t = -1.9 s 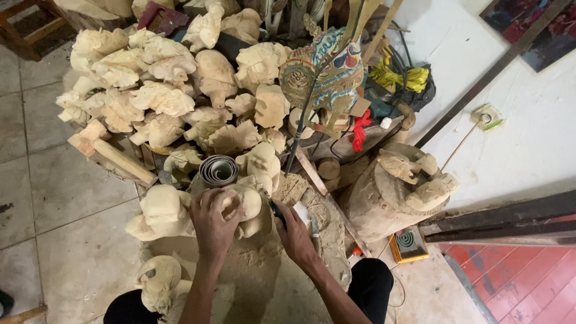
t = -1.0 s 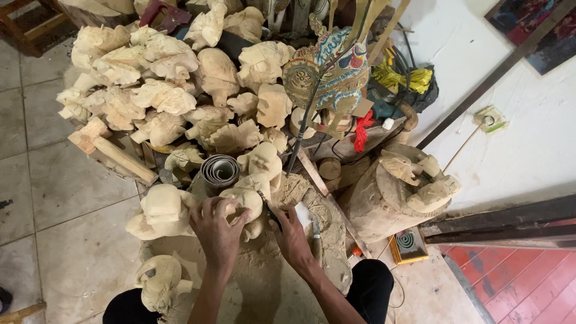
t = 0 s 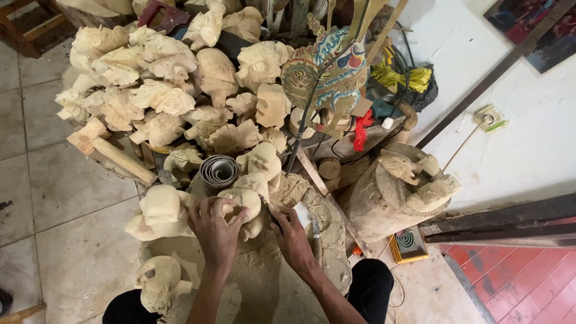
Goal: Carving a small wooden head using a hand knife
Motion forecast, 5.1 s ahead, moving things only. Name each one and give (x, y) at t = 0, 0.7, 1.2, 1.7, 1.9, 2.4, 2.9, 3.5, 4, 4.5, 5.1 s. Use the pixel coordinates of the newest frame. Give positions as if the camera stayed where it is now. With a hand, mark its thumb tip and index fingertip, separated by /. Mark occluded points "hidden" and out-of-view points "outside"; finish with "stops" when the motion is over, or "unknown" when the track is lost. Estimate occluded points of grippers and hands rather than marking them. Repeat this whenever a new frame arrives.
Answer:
pale carved wooden head: (244, 208) (244, 208) (244, 208) (245, 208) (246, 207) (250, 206) (251, 206) stops
black-handled carving tool: (272, 215) (273, 215) (276, 209) (276, 208) (277, 209) (281, 209) (283, 210) (286, 209) stops
left hand: (247, 211)/(230, 204) (247, 212)/(232, 206) (249, 214)/(233, 209) (249, 215)/(234, 209) (251, 216)/(235, 208) (256, 217)/(240, 203) (258, 216)/(245, 205) (262, 218)/(248, 204) (262, 217)/(249, 203) stops
right hand: (273, 226)/(271, 209) (271, 221)/(268, 203) (274, 215)/(274, 198) (274, 216)/(273, 199) (276, 215)/(274, 198) (279, 216)/(277, 198) (280, 215)/(277, 199) (283, 214)/(279, 198) stops

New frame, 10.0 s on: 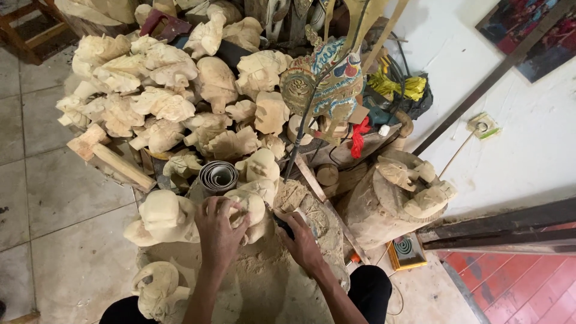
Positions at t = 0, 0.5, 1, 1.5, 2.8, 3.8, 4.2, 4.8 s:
pale carved wooden head: (248, 209) (247, 209) (249, 209) (251, 212) (251, 208) (259, 210) (256, 215) (262, 226)
black-handled carving tool: (283, 224) (282, 224) (282, 223) (282, 231) (284, 226) (288, 236) (308, 214) (310, 223)
left hand: (248, 216)/(236, 209) (248, 217)/(236, 212) (252, 220)/(239, 208) (241, 219)/(237, 196) (249, 223)/(241, 199) (251, 210)/(248, 203) (247, 210)/(244, 202) (247, 213)/(240, 192)
right hand: (278, 229)/(276, 210) (279, 231)/(276, 211) (278, 228)/(277, 211) (277, 236)/(273, 218) (281, 231)/(279, 213) (282, 239)/(275, 222) (307, 221)/(302, 208) (311, 220)/(303, 209)

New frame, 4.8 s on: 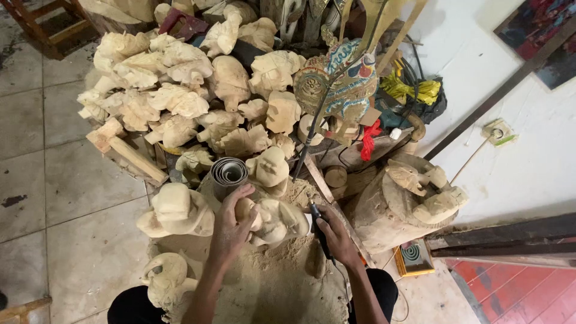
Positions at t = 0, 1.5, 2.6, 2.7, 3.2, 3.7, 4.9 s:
pale carved wooden head: (270, 221) (264, 224) (258, 222) (259, 224) (256, 217) stops
black-handled carving tool: (318, 221) (288, 238) (288, 216) (288, 216) (283, 232) (283, 239) (281, 240)
left hand: (256, 208)/(250, 187) (254, 203)/(255, 192) (255, 189)/(255, 184) (255, 189)/(255, 184) (250, 180)/(249, 172) (251, 181)/(250, 172) (250, 174)/(248, 168)
right hand: (318, 218)/(311, 207) (285, 243)/(282, 233) (291, 217)/(282, 204) (290, 219)/(282, 206) (283, 237)/(278, 227) (282, 242)/(277, 230) (280, 242)/(276, 233)

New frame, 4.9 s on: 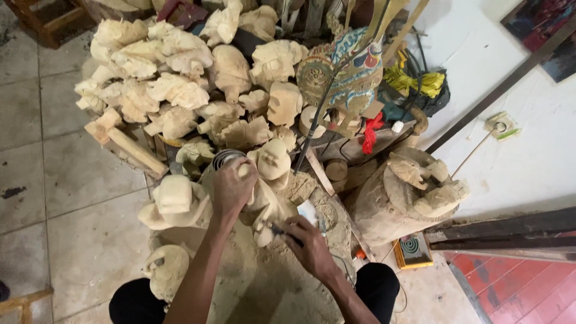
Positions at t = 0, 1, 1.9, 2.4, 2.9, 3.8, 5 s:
pale carved wooden head: (262, 207) (263, 206) (261, 205) (259, 205) (260, 205) (258, 206) (266, 219)
black-handled carving tool: (284, 233) (286, 231) (289, 225) (289, 231) (293, 227) (290, 229) (302, 216)
left hand: (253, 166)/(251, 161) (255, 167)/(253, 162) (254, 168)/(251, 161) (250, 167)/(250, 163) (251, 166)/(249, 160) (246, 167)/(247, 162) (268, 197)/(270, 189)
right hand: (282, 235)/(278, 225) (285, 235)/(279, 219) (289, 229)/(283, 217) (288, 234)/(280, 225) (290, 232)/(284, 222) (290, 234)/(283, 225) (302, 224)/(299, 203)

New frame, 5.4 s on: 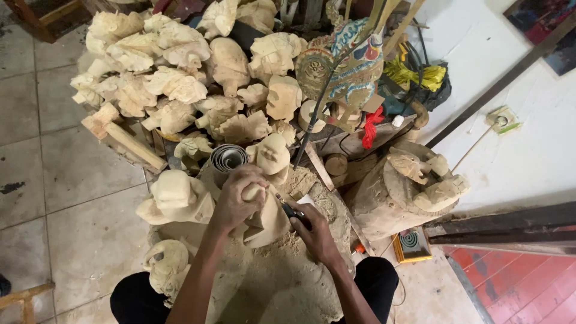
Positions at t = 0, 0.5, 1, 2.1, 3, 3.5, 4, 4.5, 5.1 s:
pale carved wooden head: (264, 214) (256, 212) (256, 209) (256, 209) (253, 210) (254, 210) (251, 210) (252, 210) (257, 202)
black-handled carving tool: (292, 212) (294, 213) (286, 209) (283, 213) (275, 214) (289, 208) (283, 212) (283, 213) (290, 211)
left hand: (264, 192)/(263, 185) (255, 192)/(249, 189) (262, 179)/(261, 180) (254, 177)/(257, 177) (244, 176)/(250, 179) (242, 178)/(246, 179) (249, 186)/(239, 175) (246, 208)/(234, 190) (271, 214)/(235, 170)
right hand: (293, 219)/(290, 202) (293, 219)/(290, 201) (288, 215)/(286, 200) (284, 219)/(281, 202) (277, 219)/(275, 207) (281, 222)/(284, 197) (281, 218)/(282, 200) (280, 220)/(281, 204) (287, 216)/(288, 196)

